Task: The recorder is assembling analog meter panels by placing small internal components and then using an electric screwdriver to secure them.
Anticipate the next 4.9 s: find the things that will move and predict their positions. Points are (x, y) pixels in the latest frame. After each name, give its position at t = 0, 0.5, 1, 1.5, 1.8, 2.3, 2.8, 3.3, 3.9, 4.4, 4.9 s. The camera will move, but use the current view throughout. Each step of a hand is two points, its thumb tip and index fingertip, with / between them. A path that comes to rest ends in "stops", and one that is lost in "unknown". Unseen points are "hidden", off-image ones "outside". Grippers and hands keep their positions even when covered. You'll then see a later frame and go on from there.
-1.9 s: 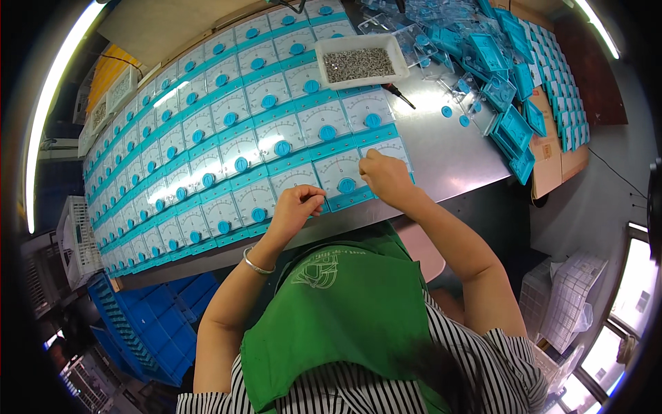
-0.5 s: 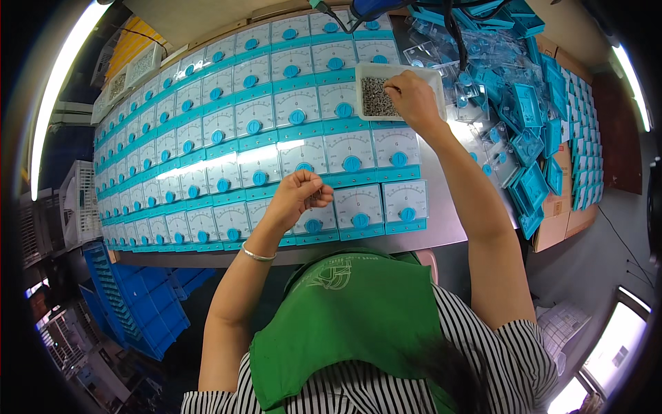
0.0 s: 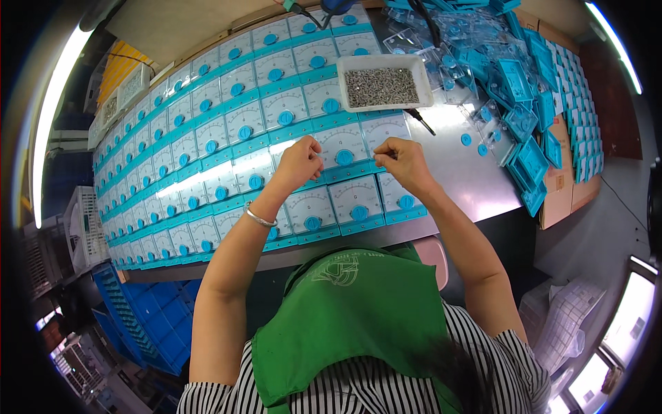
left hand: (319, 158)/(319, 154) (324, 156)/(321, 153) (325, 156)/(322, 154) (326, 160)/(331, 159) (351, 177)/(355, 179) (362, 152)/(366, 148) (366, 145)/(366, 140) (368, 146)/(367, 142) (378, 184)/(376, 190) (379, 210)/(384, 206) (374, 205)/(379, 208)
right hand: (378, 157)/(376, 153) (371, 151)/(370, 147) (360, 153)/(368, 147) (376, 82)/(379, 81) (377, 80)/(377, 79) (415, 147)/(412, 140) (416, 153)/(414, 146) (408, 144)/(409, 142) (382, 86)/(379, 87) (391, 83)/(389, 82) (429, 192)/(428, 185)

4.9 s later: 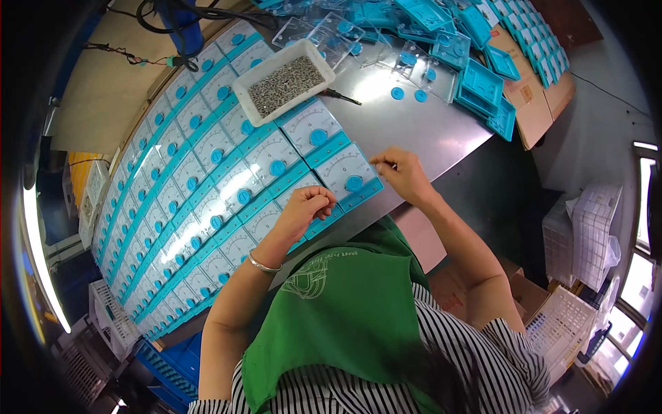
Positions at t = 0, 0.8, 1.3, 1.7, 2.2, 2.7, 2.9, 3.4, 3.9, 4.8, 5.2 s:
white plastic tray of small screws: (283, 83) (283, 83) (283, 83) (283, 83) (284, 95) (293, 164) (283, 161) stops
left hand: (326, 199)/(334, 200) (333, 194)/(331, 190) (332, 191)/(329, 189) (332, 183)/(326, 185) (233, 155)/(238, 150) (222, 151)/(226, 153) (224, 149)/(227, 149) (219, 151)/(225, 153) (243, 137)/(236, 139) (225, 149)/(229, 146) (260, 114)/(263, 115)
right hand: (376, 163)/(372, 157) (366, 170)/(373, 165) (365, 174)/(374, 170) (360, 155)/(373, 140) (330, 87)/(342, 95) (339, 153)/(351, 149) (302, 149)/(302, 141) (286, 175)/(284, 173) (270, 117)/(272, 117) (291, 170)/(286, 168) (295, 170)/(295, 170)

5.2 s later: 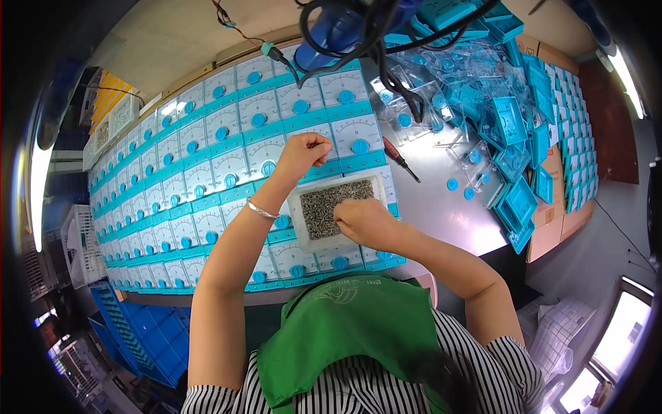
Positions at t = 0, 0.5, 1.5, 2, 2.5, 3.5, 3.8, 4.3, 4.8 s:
left hand: (327, 146)/(329, 147) (337, 147)/(337, 143) (286, 128)/(289, 127) (280, 112)/(280, 108) (281, 115)/(285, 114) (317, 93)/(317, 91) (328, 93)/(320, 95) (323, 91)/(318, 99) (321, 92)/(321, 97)
right hand: (343, 221)/(343, 221) (394, 163)/(391, 158) (376, 144)/(379, 135) (343, 231)/(338, 228) (328, 164)/(330, 166) (359, 122)/(355, 123) (345, 109)/(343, 107) (335, 97)/(334, 94) (337, 113)/(334, 107)

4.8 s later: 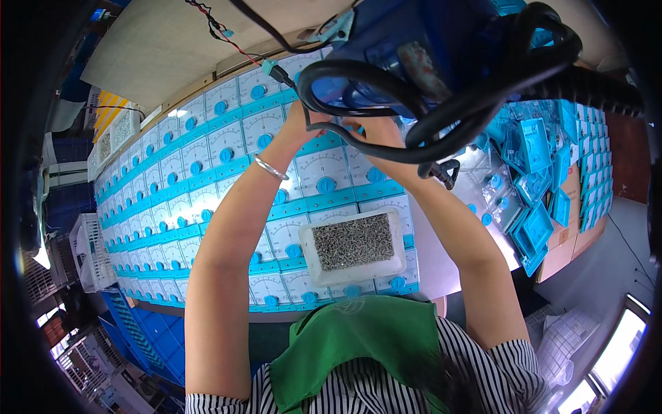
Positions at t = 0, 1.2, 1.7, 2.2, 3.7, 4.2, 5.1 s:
left hand: (333, 108)/(334, 113) (371, 107)/(370, 100) (376, 104)/(379, 100) (372, 105)/(373, 101) (286, 137)/(295, 136) (280, 123)/(284, 122) (290, 79)/(285, 82)
right hand: (351, 133)/(349, 127) (347, 253)/(346, 250) (349, 249)/(347, 245) (349, 246)/(350, 241) (331, 64)/(330, 63) (332, 73)/(328, 64) (355, 252)/(348, 248)

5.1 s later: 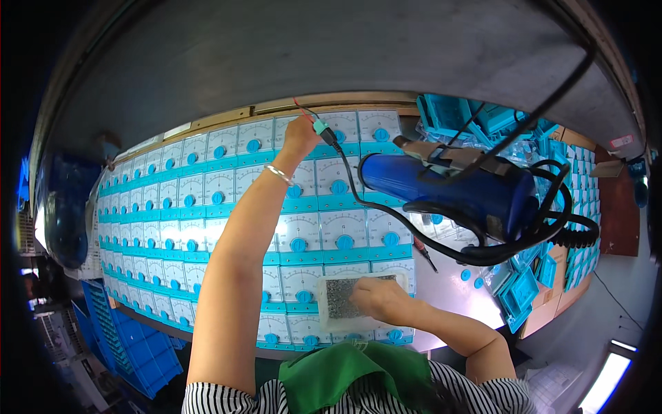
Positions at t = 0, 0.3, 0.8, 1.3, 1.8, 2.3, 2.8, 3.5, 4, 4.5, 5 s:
white plastic tray of small screws: (361, 300) (361, 300) (361, 300) (361, 300) (361, 300) (361, 300) (365, 299) (310, 323) (81, 351) hidden hidden
left hand: (321, 132)/(316, 134) (315, 146)/(320, 142) (307, 167)/(313, 161) (317, 157)/(322, 152) (342, 128)/(343, 125) (352, 126)/(349, 125) (343, 272)/(346, 262) (279, 343)/(266, 304) unknown
right hand: (362, 304)/(356, 300) (375, 249)/(374, 247) (400, 131)/(397, 129) (394, 133)/(394, 131) (391, 164)/(392, 164) (387, 238)/(389, 234) (393, 288)/(403, 276) (348, 319)/(343, 302) (221, 371)/(221, 365) (352, 330)/(349, 331) (380, 217)/(395, 187)

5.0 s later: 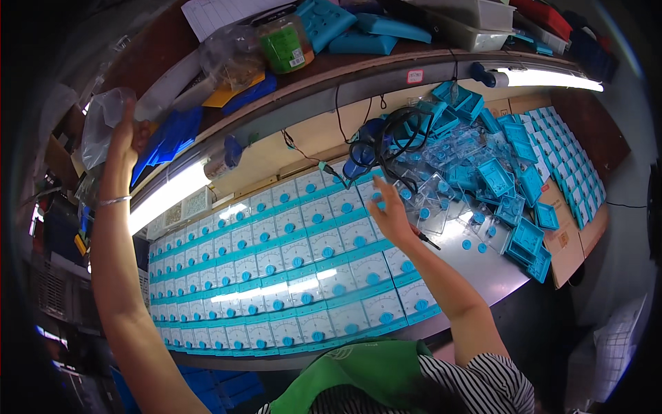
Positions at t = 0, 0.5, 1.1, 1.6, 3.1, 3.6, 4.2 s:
blue corded electric screwdriver: (366, 148) (360, 154) (478, 327) (562, 392) (478, 284) (476, 287) (449, 288)
left hand: (132, 100)/(141, 116) (308, 236)/(299, 194) (174, 258)/(183, 260) (200, 269)/(201, 266) (425, 327)/(430, 316) stops
right hand: (369, 204)/(372, 184) (342, 184)/(356, 158) (476, 349)/(495, 322) (567, 383)/(571, 378) (449, 284)/(460, 264) (447, 286)/(452, 272) (416, 295)/(424, 272)

